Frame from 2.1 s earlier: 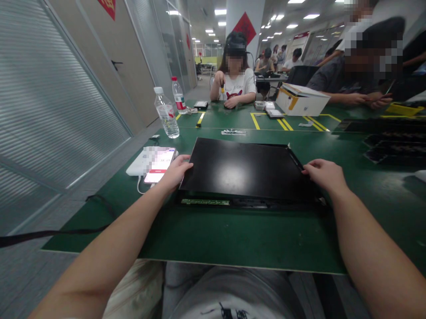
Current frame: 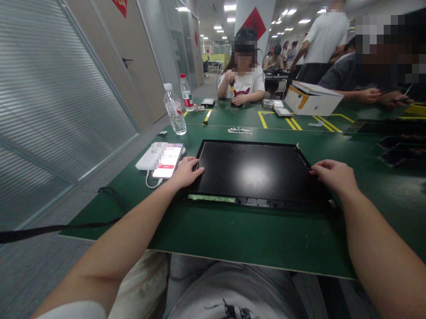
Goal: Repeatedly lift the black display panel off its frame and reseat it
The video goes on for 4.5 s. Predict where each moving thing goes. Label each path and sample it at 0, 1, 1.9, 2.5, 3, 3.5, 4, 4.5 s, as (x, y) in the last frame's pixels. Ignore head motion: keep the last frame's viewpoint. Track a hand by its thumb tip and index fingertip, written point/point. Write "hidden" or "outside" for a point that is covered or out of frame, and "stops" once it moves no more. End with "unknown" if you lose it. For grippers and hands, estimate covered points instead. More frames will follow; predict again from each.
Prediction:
left hand: (203, 169)/(201, 163) (204, 171)/(202, 161) (205, 193)/(214, 173) (207, 192)/(216, 181) (201, 168)/(199, 161) (195, 169)/(201, 163) stops

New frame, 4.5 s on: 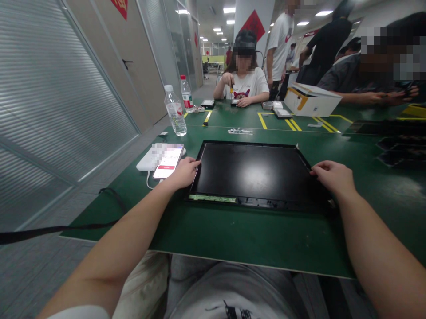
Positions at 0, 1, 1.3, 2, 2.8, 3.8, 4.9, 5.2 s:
left hand: (196, 170)/(201, 164) (193, 169)/(200, 163) (193, 169)/(200, 162) (194, 169)/(200, 163) (194, 169)/(201, 166) (192, 168)/(202, 160) (202, 165)/(197, 154) (204, 166)/(201, 156)

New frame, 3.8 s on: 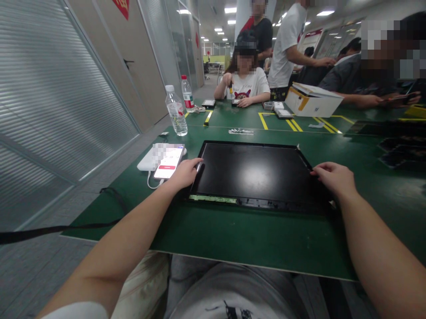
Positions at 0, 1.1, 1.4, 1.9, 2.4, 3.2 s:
black display panel: (254, 172) (252, 170) (249, 170) (250, 169) (250, 166) (257, 158)
left hand: (193, 168)/(203, 160) (203, 165)/(198, 154) (205, 166)/(202, 156) (206, 162)/(204, 151) (207, 159)/(205, 148) (201, 154)/(199, 144)
right hand: (315, 171)/(313, 172) (314, 170)/(311, 173) (314, 170)/(311, 173) (312, 171)/(309, 173) (312, 170)/(309, 173) (323, 159)/(314, 158)

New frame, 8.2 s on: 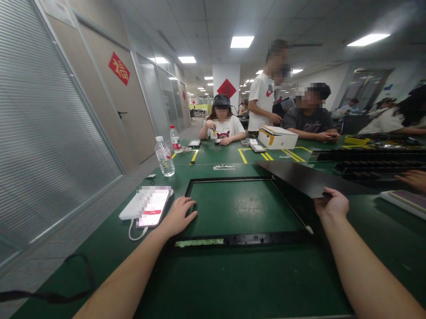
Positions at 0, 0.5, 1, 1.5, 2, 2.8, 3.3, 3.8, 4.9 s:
black display panel: hidden (262, 179) (239, 193) (227, 194) (226, 193) (230, 195) (232, 197) (234, 199) (236, 201)
left hand: (196, 211)/(197, 205) (183, 189)/(189, 189) (182, 197)/(187, 186) (178, 194)/(182, 183) (178, 193)/(181, 180) (183, 196)/(185, 183) (187, 199)/(190, 187) (189, 200)/(191, 189) (190, 203)/(191, 191)

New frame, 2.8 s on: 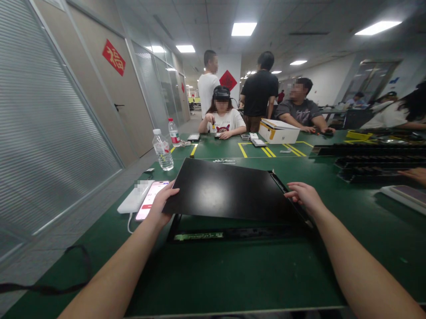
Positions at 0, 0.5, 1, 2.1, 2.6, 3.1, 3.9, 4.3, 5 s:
black display panel: (229, 190) (232, 191) (234, 193) (235, 195) (235, 195) (235, 195) (236, 196) (235, 195) (236, 201)
left hand: (181, 190)/(183, 177) (185, 193)/(188, 181) (187, 194)/(190, 183) (188, 197)/(190, 185) (189, 197)/(188, 186) (189, 197)/(187, 187) (190, 197)/(186, 188) (188, 191)/(186, 186) (188, 201)/(187, 198)

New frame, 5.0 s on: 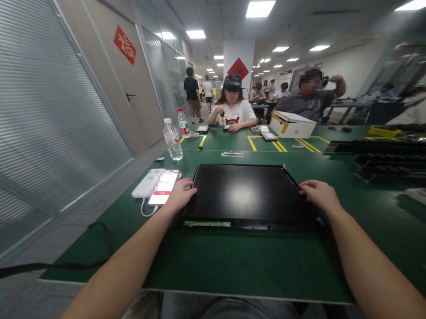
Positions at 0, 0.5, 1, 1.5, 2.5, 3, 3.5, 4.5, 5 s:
left hand: (197, 190)/(196, 187) (197, 192)/(197, 189) (196, 191)/(196, 187) (196, 192)/(197, 185) (198, 219)/(210, 199) (199, 218)/(211, 202) (199, 218)/(211, 200) (202, 216)/(210, 199) (197, 192)/(201, 189)

